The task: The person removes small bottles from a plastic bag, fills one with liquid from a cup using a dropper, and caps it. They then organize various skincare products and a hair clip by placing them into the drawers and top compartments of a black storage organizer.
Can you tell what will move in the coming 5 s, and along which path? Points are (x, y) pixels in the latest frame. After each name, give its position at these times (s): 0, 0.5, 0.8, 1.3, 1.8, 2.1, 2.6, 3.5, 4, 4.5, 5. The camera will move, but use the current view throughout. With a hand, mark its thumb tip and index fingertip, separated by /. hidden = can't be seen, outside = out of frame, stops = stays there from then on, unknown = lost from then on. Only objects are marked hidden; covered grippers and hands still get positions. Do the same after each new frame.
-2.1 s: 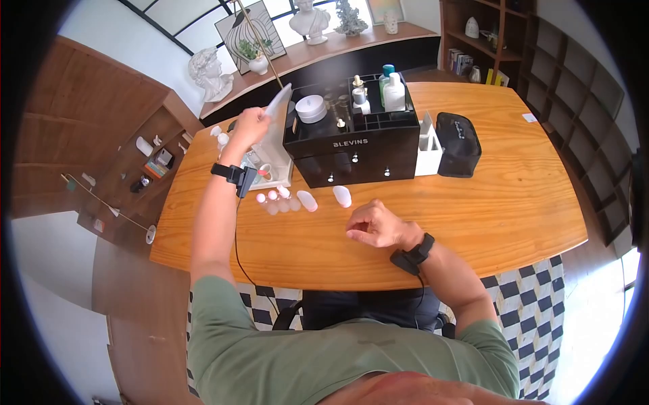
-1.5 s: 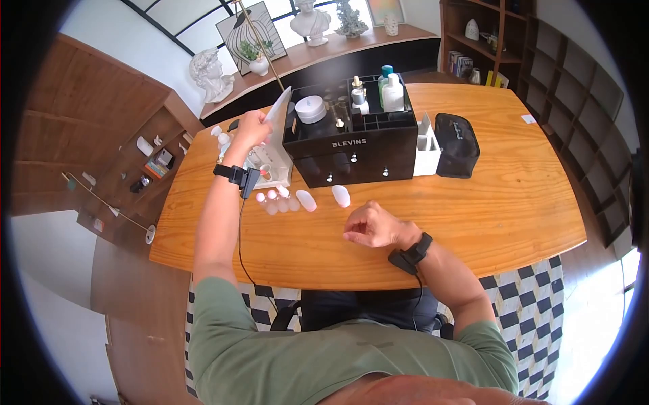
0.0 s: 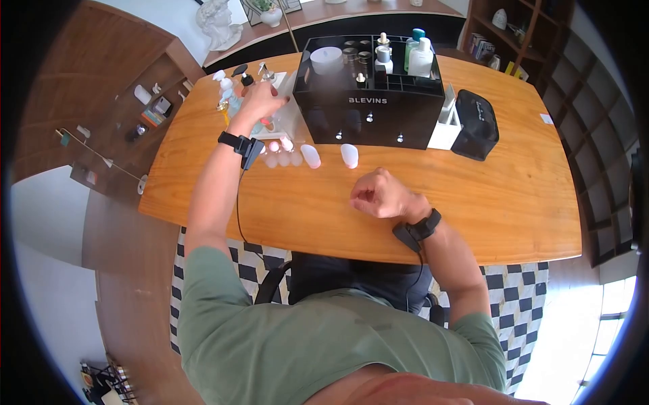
translucent plastic bag: (291, 113) (289, 105) (289, 105) (289, 105) (289, 105) (289, 105) (287, 101) (289, 111) stops
left hand: (286, 99)/(272, 95) (280, 99)/(266, 102) (238, 101)/(235, 110) (284, 116)/(274, 115) (286, 105)/(276, 109) (281, 94)/(276, 102) (280, 91)/(271, 103) (284, 104)/(274, 105) (270, 108)/(264, 110) (264, 158)/(257, 143) (272, 164)/(272, 152)

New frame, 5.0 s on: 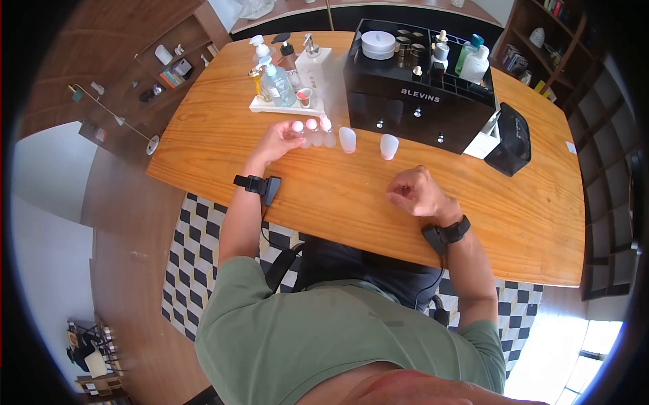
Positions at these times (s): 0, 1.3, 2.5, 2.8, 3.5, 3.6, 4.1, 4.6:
small paper cup: (305, 97) (305, 94) (393, 185) stops
dropper with red bulb: (301, 96) hidden (385, 186) stops
left hand: (304, 142)/(305, 129) (310, 100)/(309, 85) (390, 196)/(402, 170) (392, 201)/(407, 169) (385, 199)/(397, 179) (383, 196)/(396, 178) (377, 181)/(378, 177) (383, 150)/(383, 141)
right hand: (393, 196)/(394, 195) (395, 197)/(394, 194) (411, 176)/(409, 172) (411, 183)/(406, 177) (412, 179)/(406, 176) (412, 168)/(409, 163) (385, 147)/(391, 131) (405, 140)/(395, 144)

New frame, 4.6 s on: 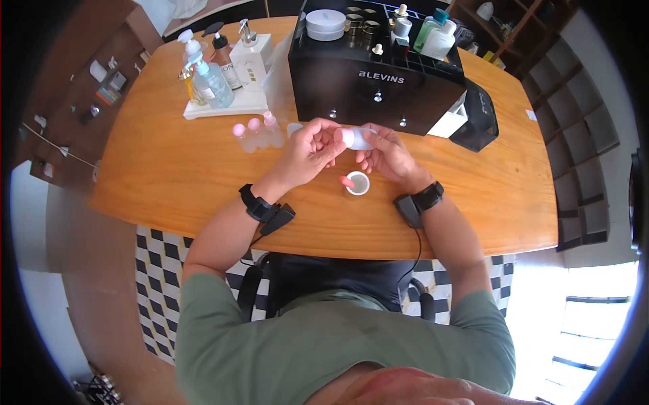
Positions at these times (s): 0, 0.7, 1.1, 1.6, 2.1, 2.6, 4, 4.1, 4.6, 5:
frosted squeeze bottle: (362, 138) (388, 142) (385, 142) (384, 143) (378, 145) (378, 143) (375, 141) (378, 139) (378, 137) (373, 141)
pink bottle cap: (345, 137) (376, 126) (373, 129) (372, 133) (365, 136) (364, 134) (353, 109) (359, 114) (337, 152) (335, 166)
left hand: (344, 146)/(342, 134) (386, 141)/(394, 122) (389, 147)/(381, 129) (383, 142)/(391, 126) (379, 143)/(383, 132) (374, 146)/(380, 123) (359, 105)/(361, 106) (359, 113)/(360, 107) (338, 160)/(343, 146) (331, 171)/(344, 157)
right hand: (367, 130)/(354, 136) (391, 139)/(372, 142) (383, 151)/(368, 146) (376, 153)/(365, 147) (370, 156)/(360, 148) (369, 155)/(360, 145) (373, 153)/(363, 140) (378, 151)/(366, 140) (377, 150)/(367, 139) (372, 155)/(361, 139)

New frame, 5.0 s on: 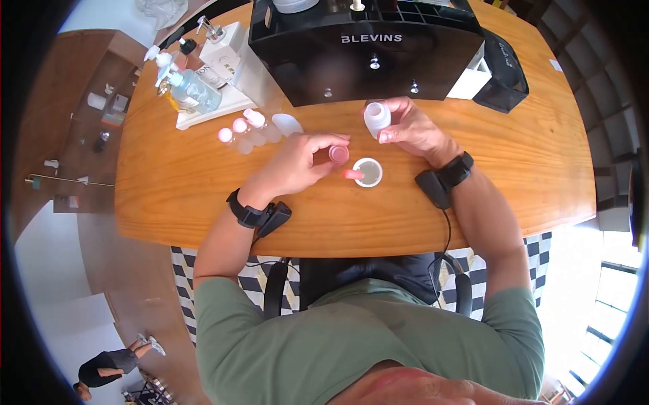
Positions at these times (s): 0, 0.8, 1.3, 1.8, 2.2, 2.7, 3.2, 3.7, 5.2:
small paper cup: (367, 172) (367, 172) (367, 172) (367, 172) (371, 142) (369, 137) stops
dropper with red bulb: (354, 174) (354, 174) (354, 174) (353, 173) (360, 143) (357, 138) (353, 132) (374, 104) (380, 103)
frosted squeeze bottle: (377, 118) (351, 129) (345, 135) (316, 127) (324, 128) (323, 128) (326, 129) (324, 129) (328, 134)
left hand: (335, 161)/(348, 142) (344, 153)/(339, 118) (345, 151)/(339, 120) (324, 136)/(313, 115) (329, 140)/(323, 117) (327, 140)/(324, 113) (329, 143)/(325, 115) (330, 143)/(326, 114) (333, 147)/(331, 122)
right hand: (377, 137)/(363, 119) (344, 155)/(338, 121) (341, 160)/(340, 129) (367, 190)/(347, 159) (376, 161)/(363, 139) (373, 155)/(356, 128) (358, 144)/(349, 124) (373, 113)/(376, 111) (372, 110)/(378, 110)

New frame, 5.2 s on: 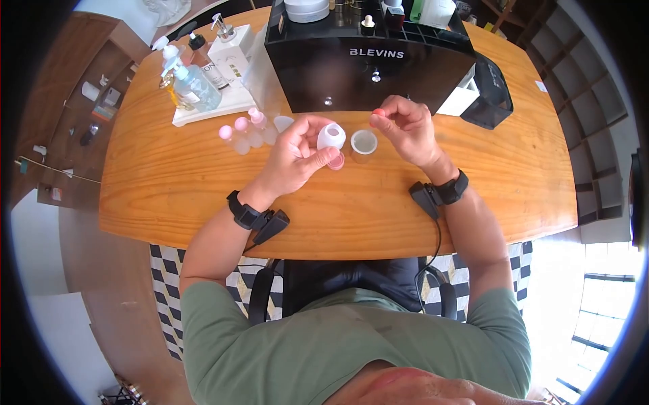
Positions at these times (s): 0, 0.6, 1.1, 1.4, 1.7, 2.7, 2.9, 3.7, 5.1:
dropper with red bulb: (378, 113) (378, 115) (381, 110) (374, 96) (355, 106) (348, 113) (349, 113) (352, 115) (376, 97)
right hand: (371, 119)/(377, 119) (372, 120)/(377, 121) (382, 104)/(385, 102) (380, 82)/(383, 80) (364, 101)/(367, 94) (350, 110)/(354, 110) (351, 107)/(356, 110) (350, 111)/(357, 115) (370, 99)/(380, 103)

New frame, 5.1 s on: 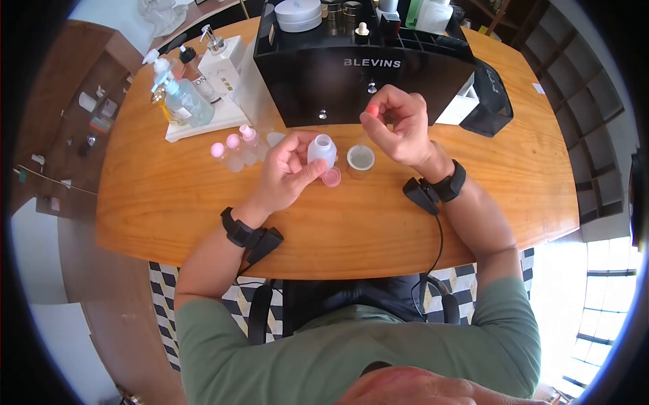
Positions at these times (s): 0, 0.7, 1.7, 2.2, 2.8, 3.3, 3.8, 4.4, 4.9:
small paper cup: (360, 159) (360, 159) (360, 159) (371, 147) (372, 140) (372, 140) (372, 140) hidden hidden
dropper with red bulb: (371, 111) (354, 132) (349, 145) (361, 143) (361, 142) (361, 142) (361, 142) hidden hidden
frosted squeeze bottle: (321, 151) hidden (322, 152) (320, 151) (312, 150) (312, 150) (309, 148) (321, 162) (321, 162)
pink bottle cap: (331, 177) (331, 177) (331, 177) (331, 177) (332, 176) (332, 176) (334, 164) (337, 143) (343, 131)
right hand: (366, 113)/(376, 116) (355, 133)/(367, 135) (355, 152)/(367, 144) (367, 155)/(373, 140) (345, 180)/(351, 179) (348, 179)/(359, 176) (344, 187)/(353, 176) (336, 143)/(326, 128) (344, 120)/(329, 114)

